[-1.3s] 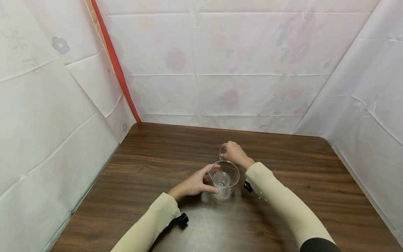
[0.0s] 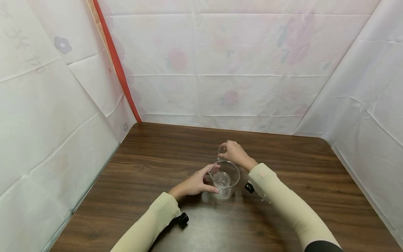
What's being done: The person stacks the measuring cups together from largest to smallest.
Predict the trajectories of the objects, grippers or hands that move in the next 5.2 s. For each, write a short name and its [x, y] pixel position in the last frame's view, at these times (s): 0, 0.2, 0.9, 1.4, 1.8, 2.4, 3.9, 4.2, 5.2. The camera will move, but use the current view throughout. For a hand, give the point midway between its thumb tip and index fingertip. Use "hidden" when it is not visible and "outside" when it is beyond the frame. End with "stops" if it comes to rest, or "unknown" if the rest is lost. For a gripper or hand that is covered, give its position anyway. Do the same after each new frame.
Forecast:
small clear glass measuring cup: [222, 152] [222, 152] [226, 151] [228, 150] [229, 147] [229, 146] [230, 146] [229, 147] [229, 150]
right hand: [214, 153] [214, 152] [218, 150] [220, 148] [220, 145] [220, 144] [221, 144] [220, 145] [219, 150]

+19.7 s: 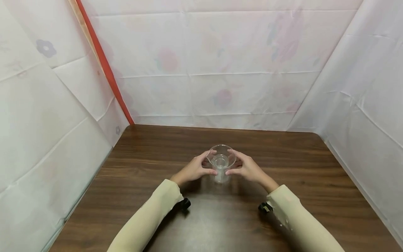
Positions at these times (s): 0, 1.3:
left hand: [212, 163] [213, 154]
right hand: [221, 162] [222, 154]

